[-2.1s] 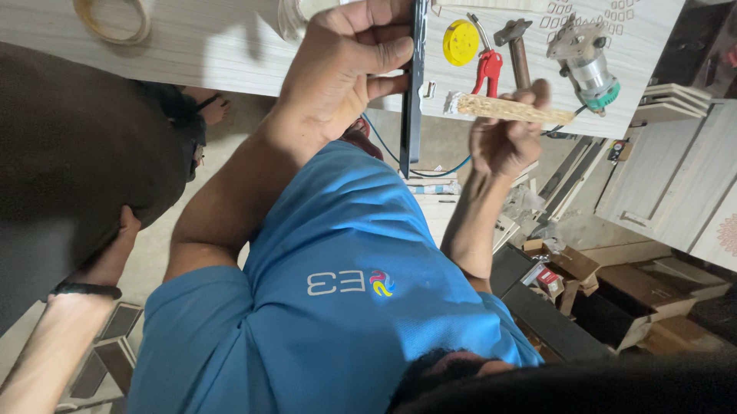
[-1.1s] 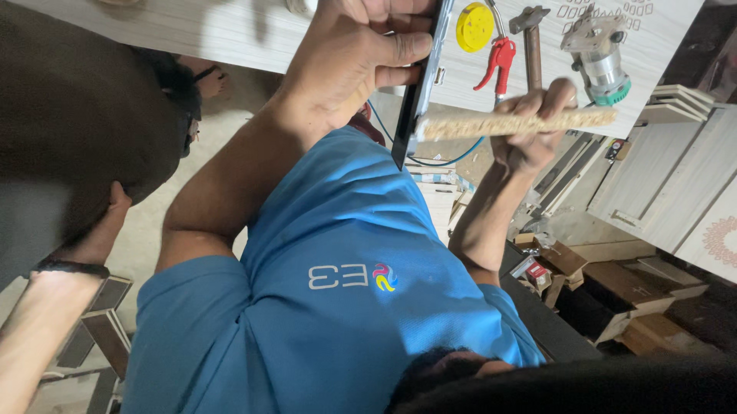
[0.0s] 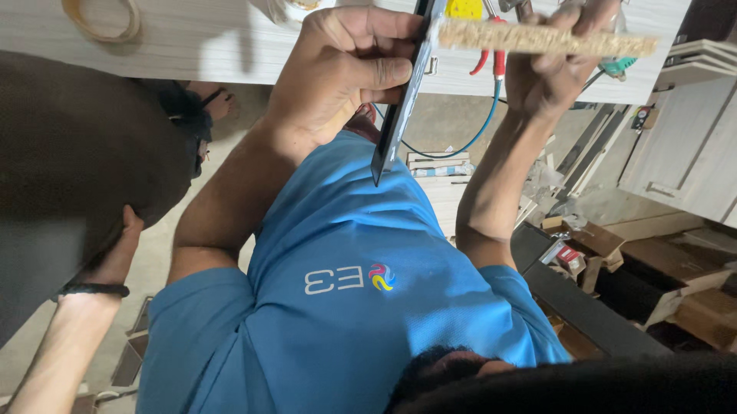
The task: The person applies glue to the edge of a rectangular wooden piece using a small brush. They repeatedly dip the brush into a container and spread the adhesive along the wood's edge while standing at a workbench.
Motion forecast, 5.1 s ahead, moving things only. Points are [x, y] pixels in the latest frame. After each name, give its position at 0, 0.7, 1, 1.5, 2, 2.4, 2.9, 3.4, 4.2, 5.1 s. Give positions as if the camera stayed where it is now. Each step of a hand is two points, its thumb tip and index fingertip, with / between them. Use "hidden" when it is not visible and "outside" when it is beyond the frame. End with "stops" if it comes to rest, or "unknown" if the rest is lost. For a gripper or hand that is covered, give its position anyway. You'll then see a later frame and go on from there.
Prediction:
black and silver rectangular recessed handle: [415, 63] [365, 33] [343, 19] [347, 25] [287, 24] [292, 19] [300, 8] outside outside outside
glue-tipped particleboard stick: [541, 40] [498, 118] [507, 114] [482, 101] [486, 91] [472, 89] [473, 96] [488, 97] [479, 101] [474, 102]
right hand: [539, 55]/[583, 32] [496, 132]/[521, 112] [518, 121]/[523, 108] [502, 92]/[489, 100] [503, 80]/[496, 84] [496, 93]/[492, 92] [493, 107]/[491, 105] [486, 107]/[505, 103] [480, 112]/[506, 108] [472, 116]/[501, 112]

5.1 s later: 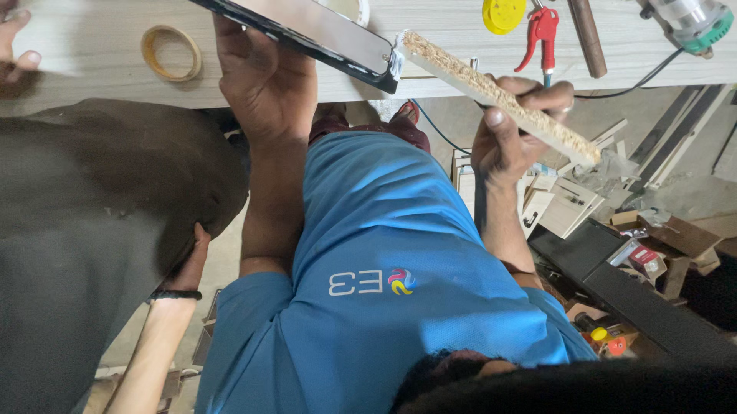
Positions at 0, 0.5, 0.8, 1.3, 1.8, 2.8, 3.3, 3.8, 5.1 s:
black and silver rectangular recessed handle: [297, 25] [297, 18] [295, 15] [302, 24] [310, 28] [309, 77] [373, 53] [403, 67] [420, 82]
glue-tipped particleboard stick: [499, 100] [492, 125] [482, 129] [488, 135] [498, 141] [540, 134] [552, 112] [520, 115] [504, 142]
left hand: [257, 41]/[239, 8] [259, 42]/[239, 6] [253, 35]/[237, 2] [258, 38]/[241, 7] [262, 40]/[245, 6] [289, 85]/[304, 72] [357, 68]/[356, 33] [386, 45]/[400, 18] [402, 47]/[424, 29]
right hand: [497, 115]/[531, 108] [488, 132]/[527, 126] [479, 142]/[518, 140] [479, 148]/[517, 149] [492, 155]/[528, 159] [536, 147]/[576, 138] [564, 137]/[595, 114] [536, 137]/[565, 124] [539, 168]/[558, 174]

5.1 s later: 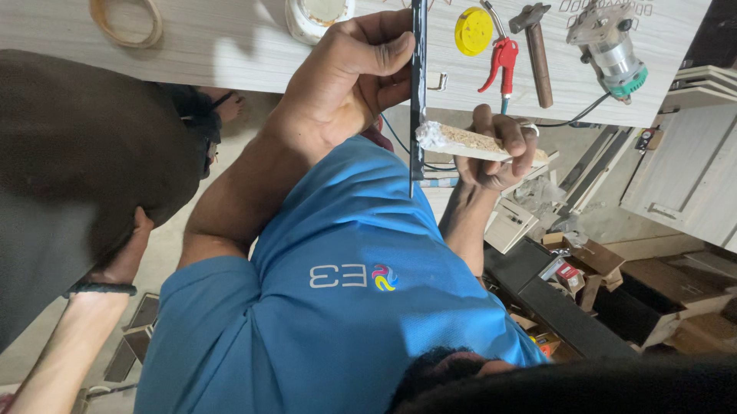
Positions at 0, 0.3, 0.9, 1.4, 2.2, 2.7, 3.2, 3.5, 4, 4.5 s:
black and silver rectangular recessed handle: [419, 75] [405, 64] [429, 70] [424, 68] [419, 67] [421, 67] [416, 59] [416, 48] [408, 30] [401, 26]
glue-tipped particleboard stick: [481, 146] [525, 157] [477, 108] [489, 107] [525, 111] [523, 106] [536, 124] [528, 127] stops
left hand: [407, 36]/[429, 23] [390, 24]/[407, 16] [425, 42]/[433, 20] [419, 42]/[428, 25] [411, 32]/[418, 23] [416, 36]/[420, 28] [396, 28]/[400, 21] [381, 18]/[383, 8] [372, 12]/[368, 7] [356, 14]/[347, 6]
right hand: [512, 172]/[527, 179] [546, 176]/[569, 174] [518, 94]/[489, 83] [527, 91]/[497, 83] [564, 113]/[556, 97] [557, 111]/[553, 95] [565, 132]/[564, 128] [552, 140]/[557, 138] [554, 148]/[563, 145] [550, 146]/[563, 146]

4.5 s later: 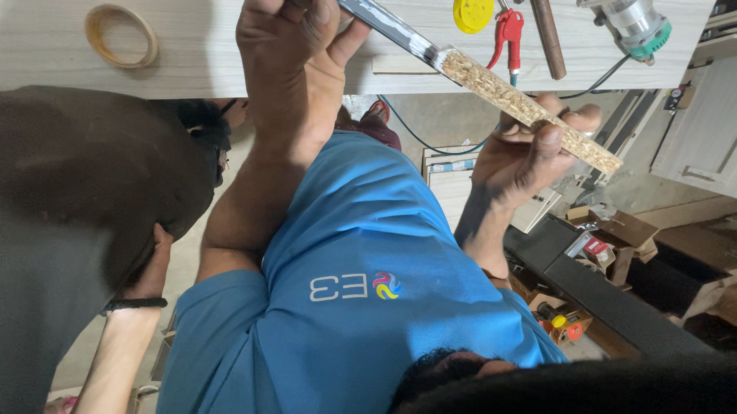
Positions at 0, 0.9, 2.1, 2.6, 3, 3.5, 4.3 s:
black and silver rectangular recessed handle: [374, 14] [384, 26] [428, 96] [417, 83] [424, 71] [417, 60] [366, 40]
glue-tipped particleboard stick: [527, 110] [519, 93] [509, 51] [555, 73] [569, 56] [581, 79] [581, 74]
left hand: [324, 6]/outside [365, 30]/[356, 15] [424, 103]/[430, 68] [415, 98]/[425, 61] [416, 106]/[425, 68] [403, 106]/[412, 72] [344, 62]/[369, 10]
right hand: [553, 128]/[568, 125] [545, 111]/[567, 95] [546, 72]/[544, 27] [582, 90]/[607, 53] [601, 84]/[631, 50] [616, 97]/[649, 56] [630, 95]/[608, 89]

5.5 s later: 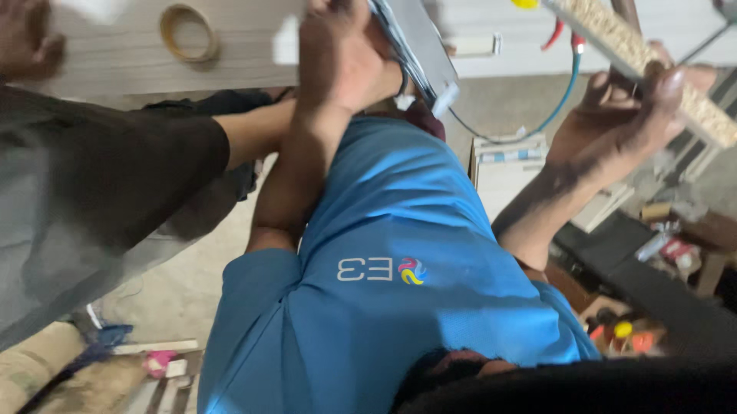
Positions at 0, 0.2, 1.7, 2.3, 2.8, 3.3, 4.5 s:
black and silver rectangular recessed handle: [405, 29] [394, 37] [407, 43] [362, 55] [351, 53] [358, 32] [436, 6]
glue-tipped particleboard stick: [643, 63] [693, 104] [545, 54] [558, 24] outside [623, 12] [485, 57]
left hand: [353, 11]/[359, 2] [329, 22]/[328, 16] [385, 47]/[378, 24] [350, 76]/[342, 30] [349, 81]/[326, 40] [353, 70]/[305, 43] [423, 67]/[427, 35]
right hand: [673, 84]/[659, 65] [690, 111]/[679, 82] [580, 55]/[578, 40] [615, 20]/[588, 12] [645, 48]/outside [552, 92]/[589, 57] [473, 114]/[469, 78]

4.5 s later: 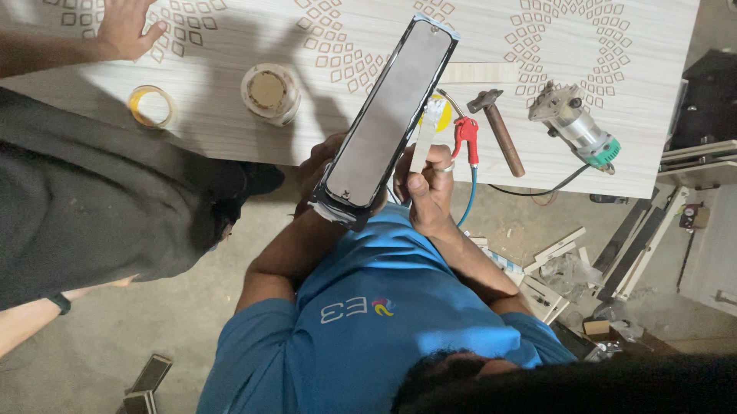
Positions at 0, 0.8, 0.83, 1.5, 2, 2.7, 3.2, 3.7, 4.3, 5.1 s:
black and silver rectangular recessed handle: [388, 117] [374, 106] [375, 107] [373, 105] [372, 102] [381, 112] [381, 109] [386, 95] [388, 93] [390, 114]
glue-tipped particleboard stick: [423, 144] [454, 134] [453, 134] [425, 143] [450, 143] [473, 136] [483, 125] [473, 157] [467, 164] [476, 161]
left hand: [379, 156]/[382, 135] [356, 142]/[373, 134] [360, 141]/[373, 130] [375, 135]/[383, 126] [370, 146]/[368, 132] [386, 184]/[366, 140] [376, 157]/[363, 137] [369, 130]/[363, 111] [386, 124]/[375, 110] [383, 143]/[373, 127]
right hand: [416, 180]/[413, 158] [448, 165]/[452, 130] [448, 164]/[454, 127] [426, 168]/[423, 133] [449, 159]/[460, 127] [490, 162]/[487, 128] [511, 158]/[496, 128] [514, 173]/[498, 144] [504, 181]/[489, 167] [480, 174]/[482, 165]

